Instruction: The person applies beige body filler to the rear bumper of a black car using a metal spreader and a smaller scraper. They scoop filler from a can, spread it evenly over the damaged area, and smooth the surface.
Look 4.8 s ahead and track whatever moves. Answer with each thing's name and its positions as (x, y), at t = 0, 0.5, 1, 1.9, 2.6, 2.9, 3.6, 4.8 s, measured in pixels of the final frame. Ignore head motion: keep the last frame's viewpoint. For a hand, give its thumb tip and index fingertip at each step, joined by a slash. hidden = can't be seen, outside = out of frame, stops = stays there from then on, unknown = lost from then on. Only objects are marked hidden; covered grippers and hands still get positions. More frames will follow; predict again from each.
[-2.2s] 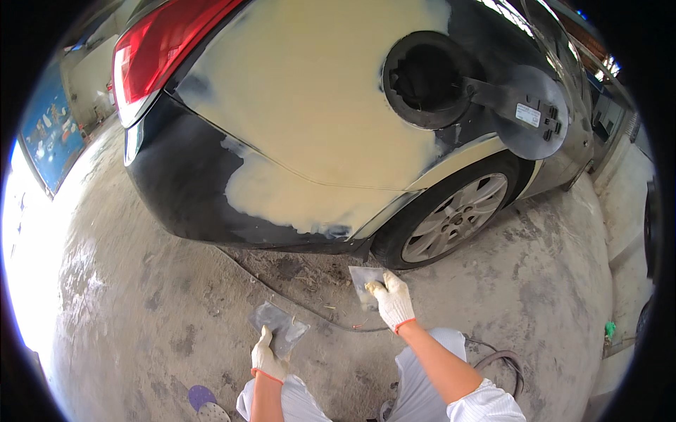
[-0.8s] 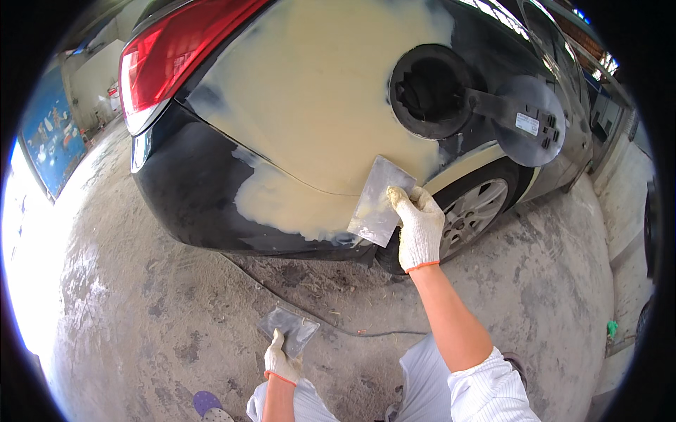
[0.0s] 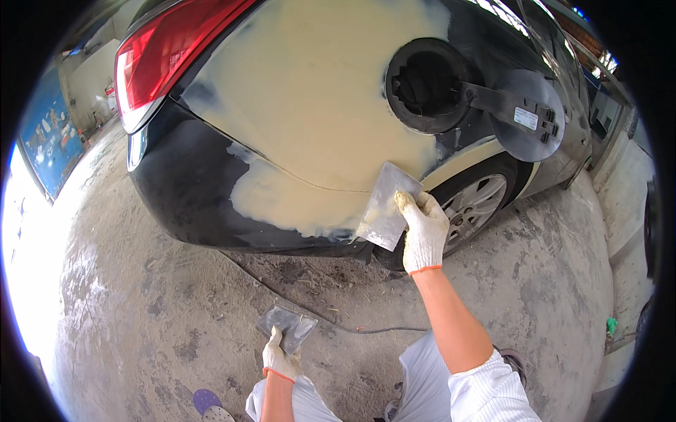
long metal spreader: (287, 326) (287, 327) (287, 328) (288, 326) (233, 323) (227, 309) (250, 302) (517, 414)
small metal scraper: (389, 206) (391, 208) (389, 178) (388, 192) (364, 279) (344, 298) (338, 340) hidden
left hand: (274, 326)/(282, 326) (272, 326)/(280, 326) (276, 325)/(282, 325) (277, 325)/(282, 324) (248, 337)/(258, 333) (244, 343)/(253, 343) (268, 349)/(273, 351) (505, 421)/outside
right hand: (400, 194)/(402, 193) (404, 197)/(405, 197) (405, 166)/(405, 165) (403, 180)/(404, 181) (370, 262)/(369, 266) (339, 289)/(345, 286) (346, 349)/(343, 339) outside

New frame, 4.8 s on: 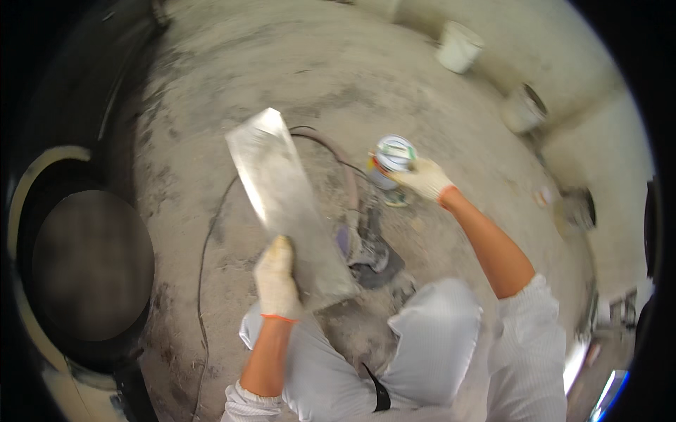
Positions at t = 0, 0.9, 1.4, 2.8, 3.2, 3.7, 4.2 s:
long metal spreader: (287, 209) (310, 234) (310, 219) (380, 156) (367, 148) (368, 173) (401, 172)
small metal scraper: hidden hidden hidden (393, 170) (411, 151) (415, 159) (404, 148)
round white can lid: (395, 154) (397, 155) hidden (449, 219) stops
white and green hardener tube: (396, 152) (397, 154) hidden hidden (451, 221) stops
left hand: (285, 240)/(299, 241) (310, 240)/(319, 242) (307, 226)/(317, 225) (375, 164)/(384, 168) (366, 160)/(367, 167) (362, 181)/(365, 190) (389, 172)/(396, 182)
right hand: (389, 173)/(395, 171) (396, 165)/(393, 138) (439, 212)/(454, 198) (394, 170)/(390, 171) (421, 156)/(406, 151) (425, 162)/(413, 155) (423, 154)/(417, 146)

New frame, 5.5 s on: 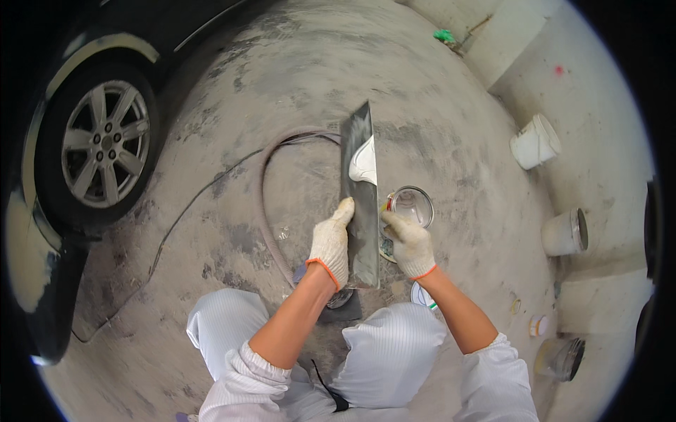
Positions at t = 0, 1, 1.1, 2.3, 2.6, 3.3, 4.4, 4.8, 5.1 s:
long metal spreader: (361, 195) (325, 205) (325, 206) (307, 214) (320, 207) (325, 196) (329, 199) (328, 199) (315, 189)
small metal scraper: hidden hidden hidden (277, 218) (289, 211) (293, 202) (300, 202) (298, 203) (279, 201)
round white can lid: (423, 295) (428, 288) (430, 285) (414, 209) stops
white and green hardener tube: (429, 299) (428, 280) (432, 277) (387, 218) (376, 225) (351, 212) (338, 220) (341, 224) (371, 219)
left hand: (348, 202)/(357, 213) (311, 217)/(307, 229) (311, 219)/(307, 231) (294, 223)/(292, 244) (309, 214)/(301, 233) (313, 211)/(302, 224) (316, 212)/(307, 223) (314, 210)/(303, 225) (298, 212)/(296, 219)
right hand: (392, 224)/(388, 208) (413, 284)/(447, 275) (416, 281)/(450, 273) (380, 205)/(378, 200) (363, 214)/(366, 212) (340, 219)/(356, 218) (336, 228)/(347, 226) (340, 229)/(353, 227) (408, 210)/(415, 209)

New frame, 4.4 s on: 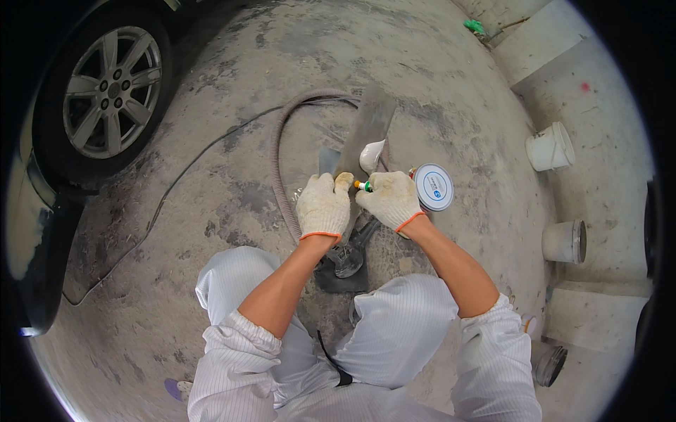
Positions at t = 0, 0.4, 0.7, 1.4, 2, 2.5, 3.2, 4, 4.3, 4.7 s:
long metal spreader: (360, 164) (358, 164) (345, 152) (239, 180) (53, 252) (54, 337) (58, 348) hidden hidden (63, 351)
small metal scraper: (328, 162) (326, 163) (306, 159) (212, 187) (118, 230) (55, 276) (39, 330) (42, 351) (47, 358) (45, 343)
white and green hardener tube: (368, 187) (368, 191) (396, 191) (435, 191) (435, 191) hidden hidden hidden hidden hidden
left hand: (346, 175)/(332, 186) (343, 172)/(327, 187) (325, 173)/(320, 181) (225, 222)/(246, 225) (64, 300)/(84, 310) (71, 367)/(80, 361) (68, 365)/(85, 367) (56, 367)/(63, 369) unknown
right hand: (364, 194)/(374, 195) (366, 197)/(378, 196) (427, 188)/(433, 188) (318, 169)/(309, 173) (112, 217)/(116, 211) (46, 266)/(50, 259) (39, 329)/(37, 326) unknown

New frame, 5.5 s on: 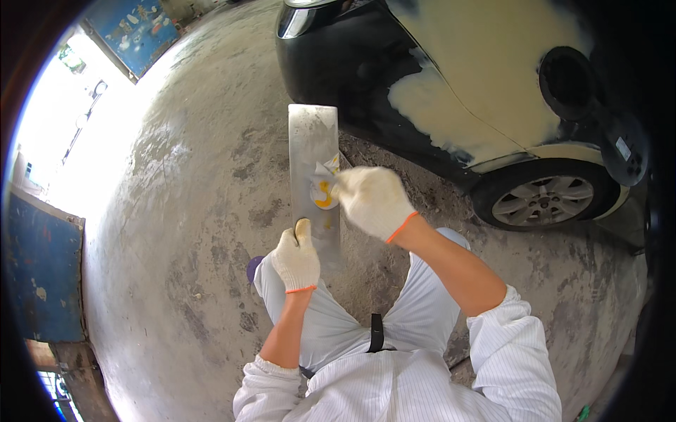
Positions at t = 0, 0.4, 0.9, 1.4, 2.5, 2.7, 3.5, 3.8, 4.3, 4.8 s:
long metal spreader: (316, 188) (315, 128) (309, 192) (320, 185) (311, 195) (299, 189) (312, 165) (261, 147) (306, 191) (318, 185)
small metal scraper: (328, 177) (312, 209) (340, 205) (332, 176) (334, 198) (344, 155) (313, 188) (312, 179) (343, 155) (334, 165)
left hand: (304, 221)/(302, 236) (282, 197)/(281, 206) (307, 230)/(319, 248) (309, 224)/(308, 238) (309, 234)/(323, 251) (295, 231)/(299, 248) (287, 219)/(283, 227) (246, 204)/(252, 219) (299, 234)/(300, 247) (301, 228)/(299, 241)
right hand: (339, 189)/(338, 185) (337, 224)/(324, 207) (332, 207)/(333, 202) (340, 197)/(338, 187) (328, 209)/(335, 213) (344, 173)/(349, 168) (322, 206)/(318, 187) (326, 195)/(323, 181) (344, 181)/(346, 182) (339, 186)/(337, 173)

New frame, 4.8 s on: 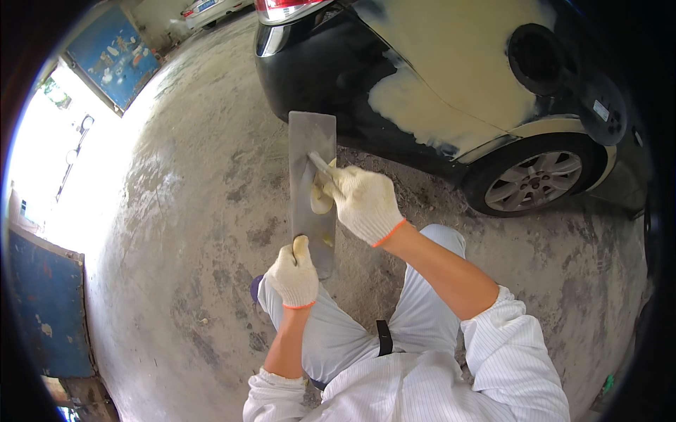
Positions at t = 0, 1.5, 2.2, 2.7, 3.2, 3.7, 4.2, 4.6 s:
long metal spreader: (312, 194) (313, 180) (298, 204) (308, 200) (285, 143) (290, 209) (302, 202) (289, 145)
small metal scraper: (324, 172) (322, 190) (329, 221) (318, 191) (299, 216) (326, 206) (312, 179) (296, 221)
left hand: (300, 238)/(299, 250) (291, 230)/(289, 241) (297, 242)/(309, 260) (299, 236)/(298, 251) (261, 210)/(261, 220) (295, 245)/(307, 263) (294, 242)/(294, 255) (261, 214)/(261, 225)
right hand: (331, 191)/(328, 179) (326, 202)/(323, 191) (328, 228)/(340, 228) (334, 203)/(338, 202) (319, 227)/(311, 211) (325, 210)/(327, 207) (329, 194)/(324, 189) (319, 230)/(310, 215)

